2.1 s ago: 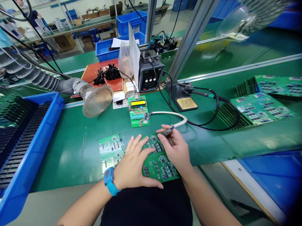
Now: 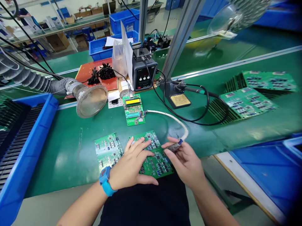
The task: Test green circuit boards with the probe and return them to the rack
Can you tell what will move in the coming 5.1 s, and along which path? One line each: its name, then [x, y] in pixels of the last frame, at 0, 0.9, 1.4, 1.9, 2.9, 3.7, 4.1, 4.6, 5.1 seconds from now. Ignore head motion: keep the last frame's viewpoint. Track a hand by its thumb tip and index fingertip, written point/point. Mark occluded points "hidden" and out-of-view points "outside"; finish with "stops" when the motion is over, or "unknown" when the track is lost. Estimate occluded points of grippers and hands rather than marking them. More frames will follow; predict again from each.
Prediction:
test probe with white cable: [174, 147] [171, 149] [173, 149] [173, 149] [173, 149] [172, 132] [161, 129] stops
green circuit board: [151, 156] [150, 156] [150, 155] [150, 156] [150, 157] [126, 155] [109, 152] stops
left hand: [159, 187]/[154, 156] [159, 188]/[155, 156] [159, 185]/[155, 155] [161, 188]/[155, 155] [161, 193]/[152, 146] [131, 184]/[128, 145] [122, 173]/[118, 141] [150, 182]/[148, 152] [151, 182]/[148, 148]
right hand: [167, 148]/[167, 138] [163, 152]/[162, 142] [166, 152]/[165, 143] [166, 152]/[165, 143] [165, 152]/[165, 143] [163, 135]/[165, 125] [155, 131]/[156, 122] [152, 132]/[153, 127] [153, 132]/[154, 127]

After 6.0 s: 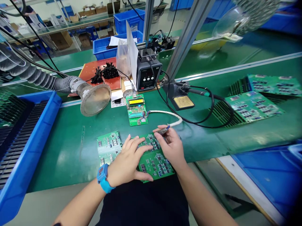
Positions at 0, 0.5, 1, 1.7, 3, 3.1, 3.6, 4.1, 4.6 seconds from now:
test probe with white cable: [163, 131] [163, 131] [163, 131] [174, 151] [174, 152] [174, 152] [174, 152] [174, 152] [170, 133]
green circuit board: [152, 158] [151, 157] [151, 157] [152, 157] [152, 157] [152, 156] [152, 157] [152, 157] [126, 152]
left hand: [153, 183]/[153, 149] [151, 179]/[160, 172] [152, 180]/[159, 171] [151, 181]/[159, 171] [161, 192]/[151, 145] [161, 192]/[151, 145] [164, 194]/[152, 145] [163, 191]/[151, 146] [130, 180]/[127, 141]
right hand: [156, 133]/[157, 128] [156, 133]/[157, 128] [157, 133]/[159, 127] [165, 154]/[165, 148] [167, 154]/[166, 150] [167, 154]/[166, 149] [167, 153]/[166, 149] [166, 154]/[166, 150] [162, 135]/[164, 130]

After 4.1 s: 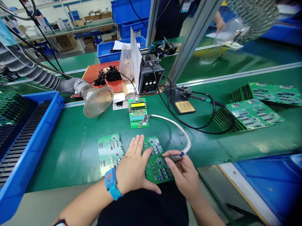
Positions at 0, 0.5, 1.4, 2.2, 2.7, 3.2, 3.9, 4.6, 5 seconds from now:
test probe with white cable: [175, 157] [171, 137] [165, 135] [164, 136] [163, 136] [163, 136] [177, 151] [177, 155] [174, 156]
green circuit board: [152, 161] [127, 155] [112, 153] stops
left hand: [163, 196]/[152, 149] [130, 184]/[128, 143] [159, 190]/[154, 151] [158, 189]/[156, 156] [158, 185]/[161, 176] [158, 188]/[152, 152] [157, 187]/[153, 151] stops
right hand: [167, 158]/[167, 154] [163, 139]/[165, 134] [157, 137]/[158, 132] [158, 138]/[158, 132] [157, 138]/[158, 132] [157, 138]/[158, 132] [168, 150]/[169, 144] [169, 156]/[169, 149] [166, 158]/[166, 150]

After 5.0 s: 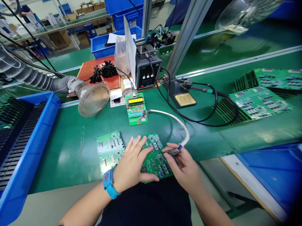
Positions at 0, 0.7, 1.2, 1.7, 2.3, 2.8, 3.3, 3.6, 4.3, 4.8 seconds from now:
left hand: [157, 183]/[153, 148] [158, 183]/[153, 148] [162, 194]/[154, 148] [159, 193]/[154, 149] stops

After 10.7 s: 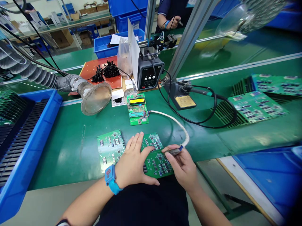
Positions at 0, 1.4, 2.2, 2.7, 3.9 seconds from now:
test probe with white cable: [175, 151] [163, 130] [160, 131] stops
green circuit board: [152, 157] [110, 149] stops
left hand: [158, 189]/[153, 148] [136, 179]/[133, 147] [150, 186]/[151, 147] [150, 186]/[151, 148] [149, 186]/[155, 158]
right hand: [167, 153]/[167, 148] [156, 133]/[157, 127] [154, 134]/[154, 128] [153, 133]/[154, 129] [154, 135]/[154, 131]

